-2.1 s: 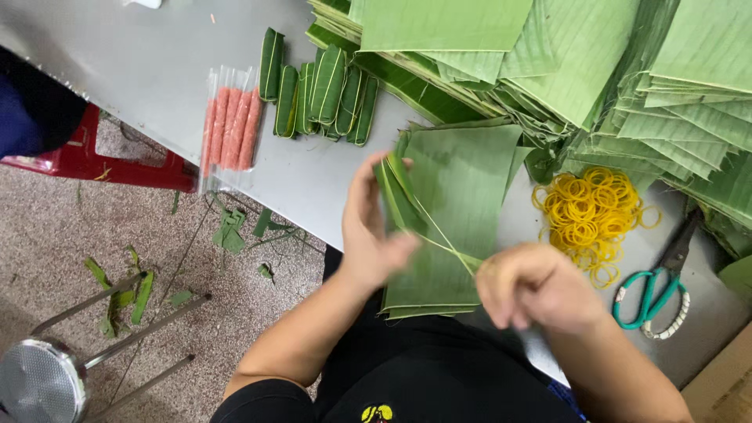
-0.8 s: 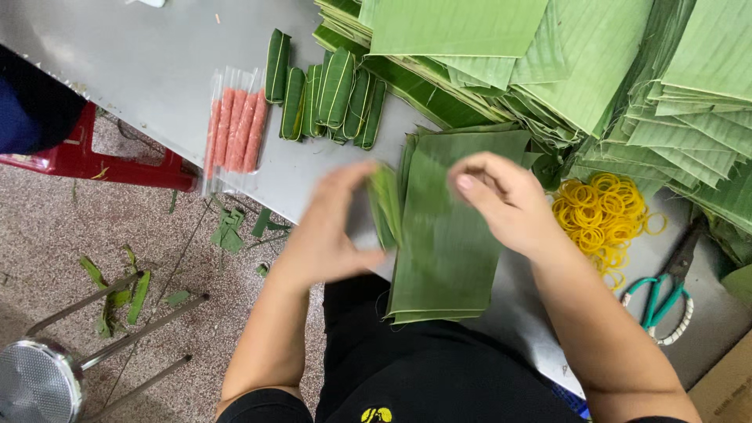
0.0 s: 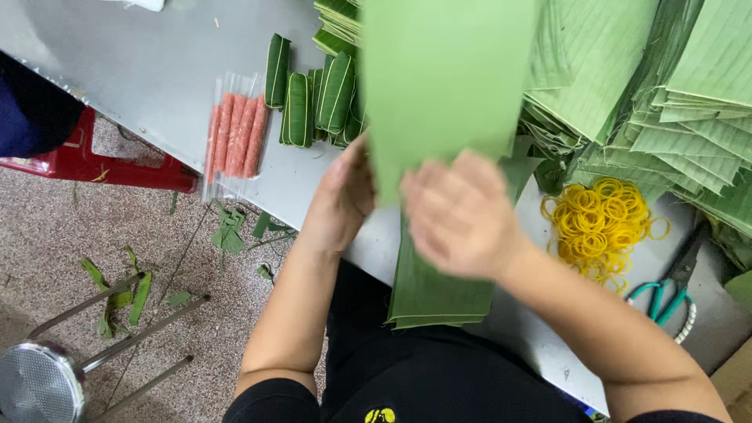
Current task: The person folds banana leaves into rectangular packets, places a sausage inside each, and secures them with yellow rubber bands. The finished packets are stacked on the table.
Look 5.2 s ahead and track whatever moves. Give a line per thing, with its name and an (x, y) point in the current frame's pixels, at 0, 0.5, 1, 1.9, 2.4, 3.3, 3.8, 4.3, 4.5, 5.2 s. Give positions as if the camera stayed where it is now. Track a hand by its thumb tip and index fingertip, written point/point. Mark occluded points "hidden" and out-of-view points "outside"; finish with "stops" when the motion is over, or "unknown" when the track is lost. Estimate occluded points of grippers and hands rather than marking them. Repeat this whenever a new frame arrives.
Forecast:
light green banana leaf piece: (444, 88) (397, 152) (412, 77) (399, 83) (458, 126) (441, 162) (429, 144) (438, 193) (441, 215) (470, 185)
yellow-edged banana leaf wrapper: hidden (492, 76) (405, 176) (407, 189) (430, 223) (442, 248) (420, 248) (90, 264) (383, 288) (439, 313)
left hand: (348, 168)/(377, 138) (367, 195)/(375, 180) (355, 193)/(372, 183) (382, 212)/(388, 190) (406, 222)/(411, 203) (394, 233)/(434, 217) (406, 225)/(414, 214) (145, 267)/(106, 240) (370, 302)/(371, 270) (460, 300)/(455, 290)
right hand: (419, 218)/(407, 196) (489, 147)/(496, 119) (425, 289)/(397, 261) (483, 242)/(489, 218) (464, 238)/(449, 219) (451, 243)/(473, 186) (453, 251)/(433, 238) (431, 296)/(420, 249) (409, 293)/(396, 247) (451, 273)/(479, 269)

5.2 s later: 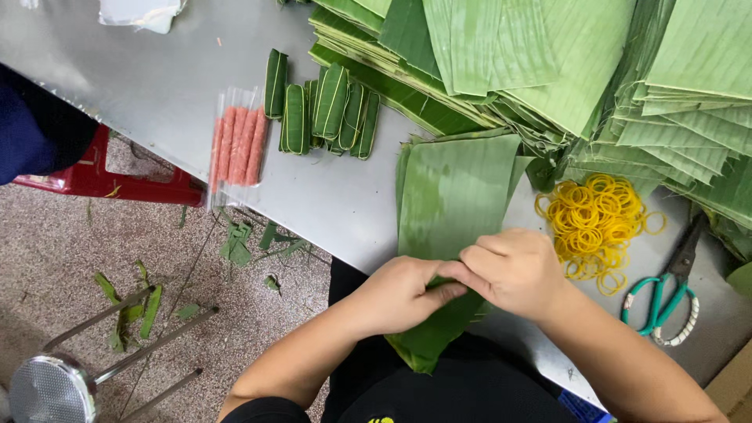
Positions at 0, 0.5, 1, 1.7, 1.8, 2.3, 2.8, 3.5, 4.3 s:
light green banana leaf piece: (461, 183) (481, 161) (461, 180) (463, 179) (463, 179) (466, 180) (467, 179) (465, 191) (465, 227)
yellow-edged banana leaf wrapper: (437, 311) (473, 216) (446, 227) (452, 231) (452, 231) (453, 234) (456, 226) (452, 225) (446, 258)
pink sausage in plastic sleeve: (216, 152) (216, 152) (215, 139) (441, 251) (442, 250) (447, 246) hidden hidden hidden
left hand: (458, 298)/(453, 288) (317, 190)/(318, 181) (219, 144)/(202, 142) (412, 244)/(415, 235) (415, 245)/(408, 246) (436, 275)/(441, 246) (444, 253)/(452, 236) (440, 316)/(451, 298) (440, 251)/(438, 232)
right hand: (447, 271)/(474, 267) (471, 256)/(458, 235) (443, 271)/(427, 247) (468, 264)/(474, 273) (470, 261)/(477, 270) (465, 278)/(460, 249) (466, 255)/(467, 232) (466, 247)/(461, 227) (461, 284)/(457, 255)

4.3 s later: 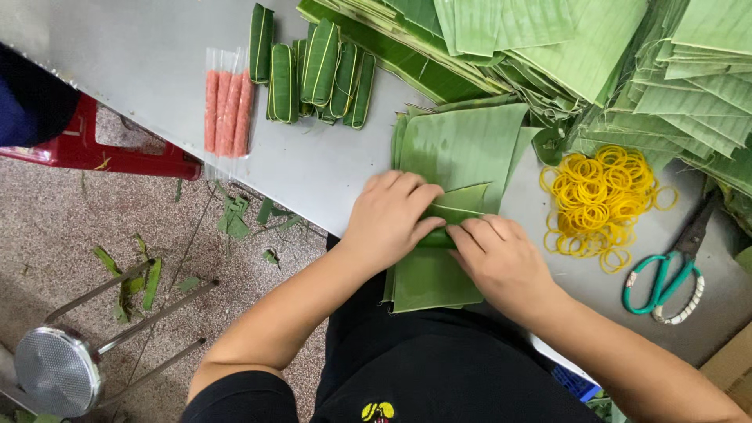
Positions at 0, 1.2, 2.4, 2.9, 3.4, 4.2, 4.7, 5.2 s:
yellow-edged banana leaf wrapper: (442, 233) (456, 182) (447, 199) (411, 212) (418, 233) (401, 185) (82, 175) (384, 192)
left hand: (436, 225)/(434, 205) (441, 198)/(441, 178) (446, 213)/(445, 172) (430, 244)/(419, 207) (419, 253)/(416, 220) (367, 166)/(387, 162) (105, 168)/(67, 152) (398, 206)/(403, 167)
right hand: (457, 259)/(453, 229) (459, 199)/(457, 170) (465, 194)/(487, 130) (461, 208)/(451, 178) (557, 157)/(561, 153) (469, 214)/(460, 207) (534, 214)/(527, 216) (394, 253)/(378, 198)

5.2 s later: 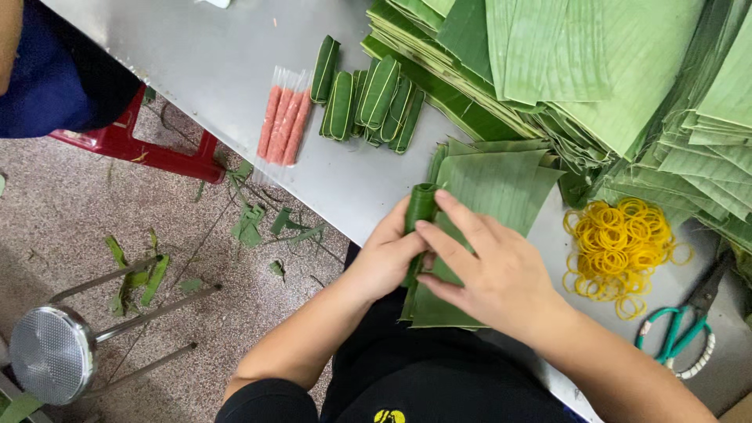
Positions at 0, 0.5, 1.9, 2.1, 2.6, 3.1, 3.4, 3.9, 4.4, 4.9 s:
yellow-edged banana leaf wrapper: (419, 217) (485, 261) (472, 267) (464, 245) (482, 284) (494, 289) (491, 278) (485, 282) (458, 230) (464, 253)
yellow rubber band: hidden hidden hidden hidden hidden hidden hidden (500, 244) (455, 246) (484, 221)
left hand: (430, 233)/(438, 197) (464, 315)/(468, 201) (456, 258)/(489, 268) (461, 293)/(461, 210) (474, 309)/(490, 235) (490, 333)/(495, 240) (485, 324)/(493, 231) (465, 320)/(479, 234) (451, 254)/(464, 195) (479, 278)/(457, 230)
right hand: (425, 277)/(421, 223) (481, 299)/(488, 239) (456, 272)/(460, 248) (493, 261)/(492, 221) (497, 252)/(496, 244) (574, 227)/(577, 216) (602, 231)/(605, 228) (501, 259)/(492, 262) (461, 279)/(464, 272) (489, 238)/(466, 199)

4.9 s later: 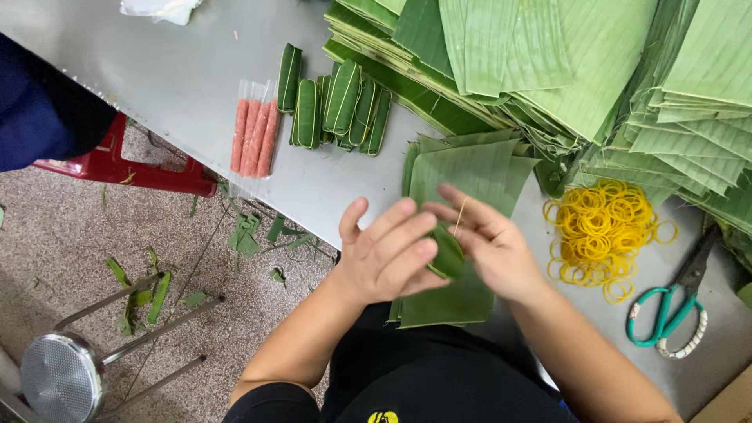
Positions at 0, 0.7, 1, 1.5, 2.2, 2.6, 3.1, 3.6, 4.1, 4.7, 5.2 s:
yellow-edged banana leaf wrapper: (443, 251) (410, 279) (338, 189) (315, 120) hidden hidden hidden hidden hidden hidden hidden
bunch of banana leaf packets: (341, 106) (341, 106) (341, 106) (341, 106) (371, 139) (432, 219) (431, 219) (447, 234) (434, 251) (331, 280) (336, 270)
yellow rubber band: (458, 219) (426, 288) hidden hidden hidden hidden hidden hidden hidden hidden hidden
left hand: (460, 276)/(424, 232) (394, 338)/(426, 237) (343, 233)/(332, 148) (292, 105)/(251, 50) (364, 154)/(316, 92) (440, 294)/(380, 164) (451, 278)/(379, 172) (460, 295)/(411, 187) (438, 294)/(409, 200) (371, 295)/(296, 269) (374, 289)/(295, 257)
right hand: (465, 235)/(443, 196) (447, 251)/(429, 256) (446, 234)/(436, 242) (418, 169)/(405, 147) (386, 193)/(400, 73) (430, 286)/(466, 167) (432, 275)/(462, 175) (454, 285)/(469, 170) (441, 296)/(435, 185) (374, 284)/(313, 224) (606, 215)/(621, 210)

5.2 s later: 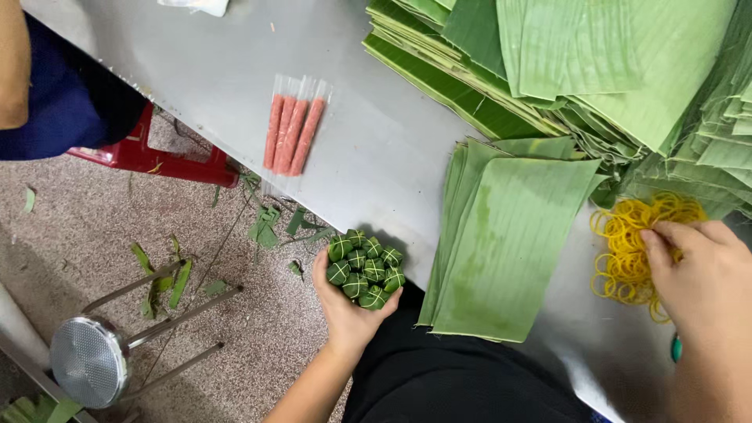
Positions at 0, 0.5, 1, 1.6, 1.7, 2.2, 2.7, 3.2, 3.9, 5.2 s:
bunch of banana leaf packets: (363, 269) (365, 267) (362, 285) (367, 265) (369, 267) (366, 257) (399, 208) (412, 221) (412, 214) (401, 196)
yellow rubber band: hidden hidden (309, 249) (353, 261) (339, 246) (399, 292) hidden hidden hidden hidden
left hand: (398, 290)/(322, 253) (399, 289)/(325, 249) (396, 292)/(329, 243) (404, 288)/(335, 251) (406, 286)/(338, 255) (408, 284)/(326, 249) (422, 254)/(374, 186) (425, 252)/(411, 186) (428, 243)/(395, 170) (413, 247)/(364, 151)
right hand: (647, 232)/(663, 228) (632, 243)/(637, 238) (321, 256)/(324, 249) (383, 262)/(380, 259) (359, 237)/(356, 232) (422, 249)/(391, 233) (452, 207)/(421, 188) (427, 213)/(441, 191) (437, 242)/(433, 218) (437, 240)/(417, 134)

